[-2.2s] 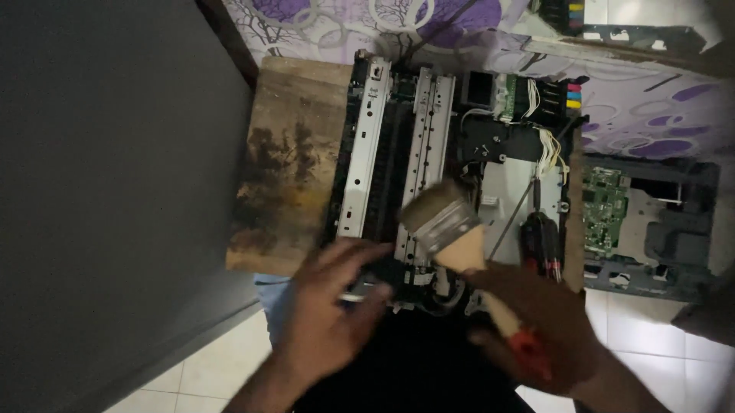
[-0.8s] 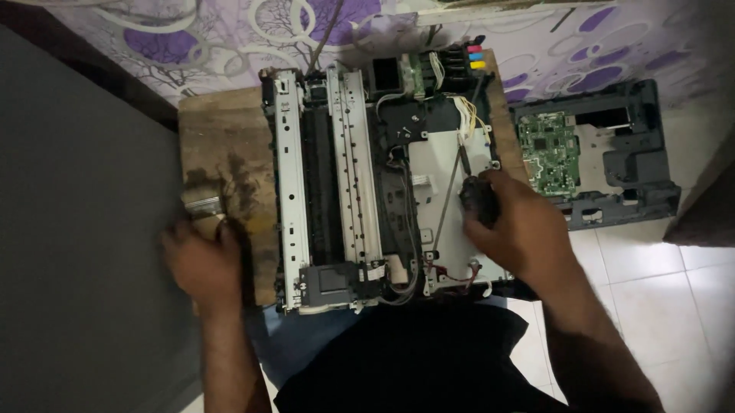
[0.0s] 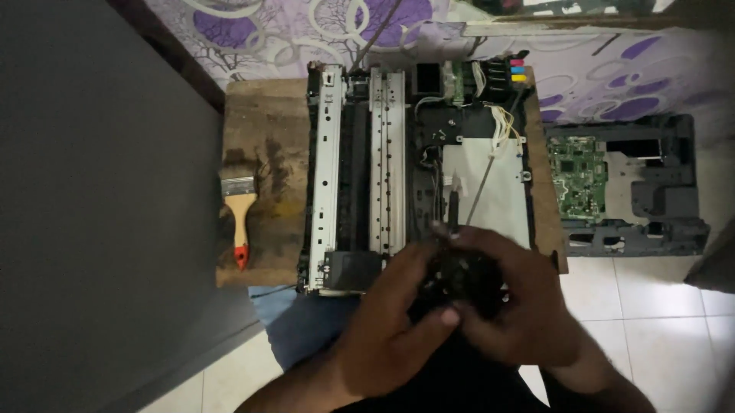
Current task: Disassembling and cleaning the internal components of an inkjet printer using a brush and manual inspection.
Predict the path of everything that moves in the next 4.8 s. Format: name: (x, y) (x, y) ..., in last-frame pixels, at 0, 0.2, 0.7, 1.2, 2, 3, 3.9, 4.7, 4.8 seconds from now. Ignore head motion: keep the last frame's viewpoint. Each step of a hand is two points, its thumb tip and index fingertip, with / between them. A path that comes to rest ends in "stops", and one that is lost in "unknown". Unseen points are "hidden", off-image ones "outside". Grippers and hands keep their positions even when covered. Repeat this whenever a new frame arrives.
bunch of black and red screwdrivers: (459, 273) (428, 257) (241, 184) (256, 166) (276, 180) (270, 183) (268, 181) (262, 197) (262, 197)
open inkjet printer chassis: (416, 178) (416, 178) (416, 178) (416, 178) (416, 178) (416, 178) (416, 178) (436, 193) (456, 206)
left hand: (452, 304)/(456, 250) (434, 268)/(435, 222) (246, 167)/(241, 167) (272, 167)/(241, 149) (292, 193)/(261, 162) (285, 198)/(257, 165) (286, 196)/(253, 164) (337, 201)/(327, 204) (353, 209)/(347, 210)
right hand: (458, 301)/(459, 230) (438, 308)/(436, 211) (486, 286)/(502, 179) (517, 232)/(535, 155) (611, 176)/(675, 168) (555, 184)/(617, 174) (606, 168)/(632, 152) (548, 170)/(537, 155) (573, 191)/(562, 175)

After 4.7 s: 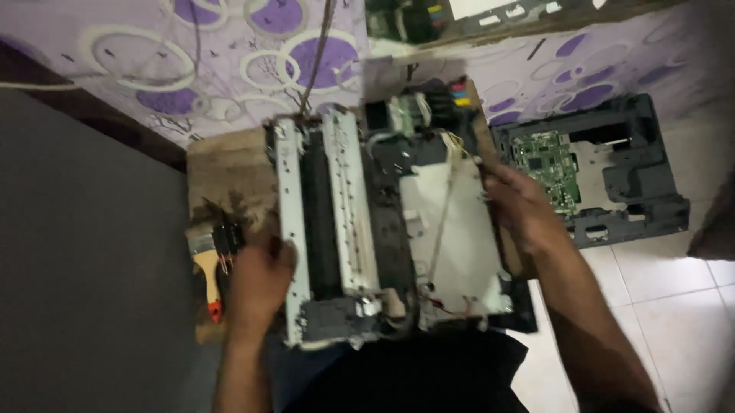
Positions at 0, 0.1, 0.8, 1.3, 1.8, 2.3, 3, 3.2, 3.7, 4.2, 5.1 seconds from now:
open inkjet printer chassis: (388, 218) (411, 227) (489, 213) (411, 203) (374, 198) (378, 196) (386, 196) (382, 191) (382, 196) stops
thin translucent encoder strip: (446, 206) (446, 206) (446, 206) (446, 206) (446, 206) (446, 206) (446, 206) (446, 206) (446, 206) (411, 252) (486, 275)
left hand: (290, 242)/(285, 245) (309, 247)/(306, 248) (390, 151)/(397, 136) (353, 109)/(353, 120) (256, 249)/(235, 218) (287, 276)/(269, 237) (289, 288)/(278, 243) (285, 286)/(275, 246) (261, 285)/(274, 247) (272, 280)/(275, 244) (274, 280)/(271, 246)
right hand: (489, 180)/(479, 166) (518, 195)/(509, 180) (606, 273)/(584, 271) (499, 307)/(466, 301) (558, 338)/(520, 306) (559, 215)/(557, 192) (572, 216)/(519, 174) (565, 213)/(513, 170) (533, 251)/(539, 226) (528, 289)/(509, 273) (625, 249)/(631, 254)

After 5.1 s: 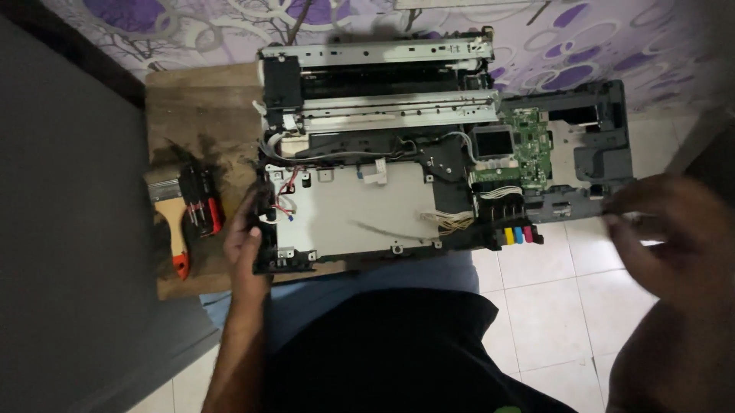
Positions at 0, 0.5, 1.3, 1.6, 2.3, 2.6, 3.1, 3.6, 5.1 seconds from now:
thin translucent encoder strip: (471, 239) (459, 206) (436, 144) (447, 173) (411, 182) (410, 182) (367, 182) (367, 184) (371, 192)
left hand: (258, 230)/(253, 195) (257, 229)/(250, 193) (240, 208)/(236, 185) (238, 194)/(232, 172) (258, 160)/(248, 140) (275, 138)/(254, 108) (283, 132)/(264, 128) (277, 132)/(264, 137) (280, 144)/(271, 114)

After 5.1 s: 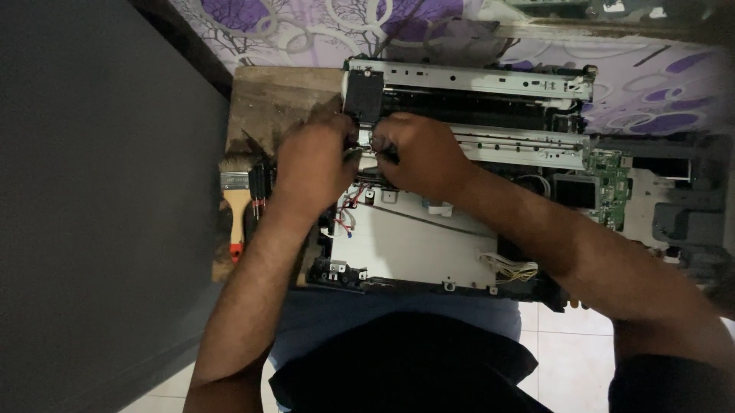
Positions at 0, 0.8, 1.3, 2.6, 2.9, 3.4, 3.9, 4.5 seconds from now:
left hand: (353, 163)/(350, 133) (365, 163)/(346, 122) (368, 162)/(345, 122) (328, 157)/(324, 146) (318, 166)/(315, 158) (312, 154)/(319, 144) (317, 176)/(321, 172) (318, 177)/(327, 169)
right hand: (380, 153)/(379, 149) (382, 156)/(376, 144) (381, 155)/(377, 145) (377, 157)/(370, 146) (376, 157)/(369, 145) (370, 159)/(357, 138) (370, 159)/(358, 138) (378, 156)/(366, 107)

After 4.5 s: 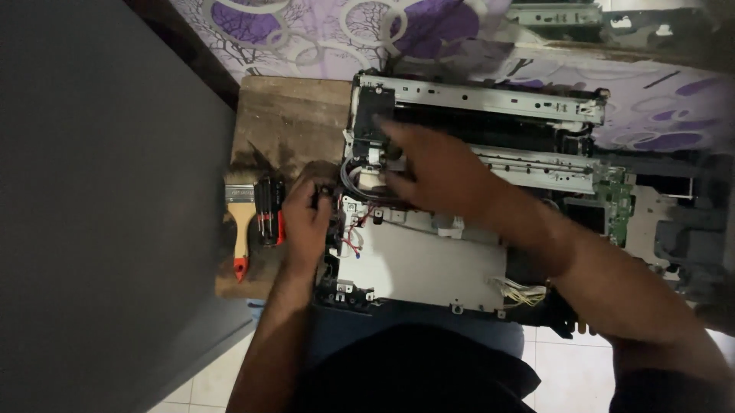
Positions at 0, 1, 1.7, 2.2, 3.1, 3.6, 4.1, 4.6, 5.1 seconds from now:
open inkjet printer chassis: (466, 202) (466, 202) (466, 202) (466, 208) (465, 218) (456, 218) (462, 220) stops
thin translucent encoder strip: (442, 234) (452, 243) (505, 269) (647, 220) (623, 204) (633, 193) (619, 198) (616, 203) (606, 199)
black print head carriage: (374, 118) (374, 118) (374, 118) (374, 118) (374, 118) (374, 118) (383, 144) (419, 149) (419, 149)
left hand: (324, 194)/(334, 186) (325, 191)/(334, 188) (323, 186)/(317, 168) (334, 215)/(324, 176) (337, 246)/(333, 207) (353, 208)/(353, 179) (371, 197)/(357, 189) (368, 206)/(380, 177) (334, 207)/(335, 182)
right hand: (388, 178)/(378, 129) (478, 266)/(478, 251) (582, 307)/(582, 289) (662, 252)/(665, 250) (621, 254)/(620, 255) (623, 253)/(626, 257) (617, 252)/(617, 252) (613, 257)/(615, 252) (608, 254)/(614, 251)

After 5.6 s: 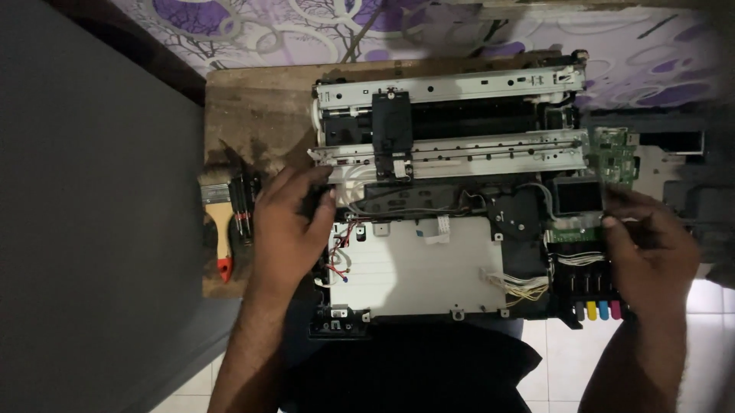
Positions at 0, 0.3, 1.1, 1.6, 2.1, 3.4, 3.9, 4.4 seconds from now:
thin translucent encoder strip: (597, 166) (604, 165) (620, 155) (626, 157) (470, 139) (424, 159) stops
left hand: (329, 193)/(330, 167) (346, 197)/(352, 167) (368, 162)/(368, 151) (367, 164)/(368, 149) (367, 161)/(366, 152) (374, 161)/(370, 150) (370, 162)/(362, 149) (360, 165)/(363, 154)
right hand: (609, 220)/(612, 219) (616, 217)/(623, 214) (617, 217)/(627, 218) (632, 206)/(638, 205) (501, 143)/(518, 155) (474, 164)/(466, 164) (464, 166)/(461, 162) (472, 167)/(467, 164)

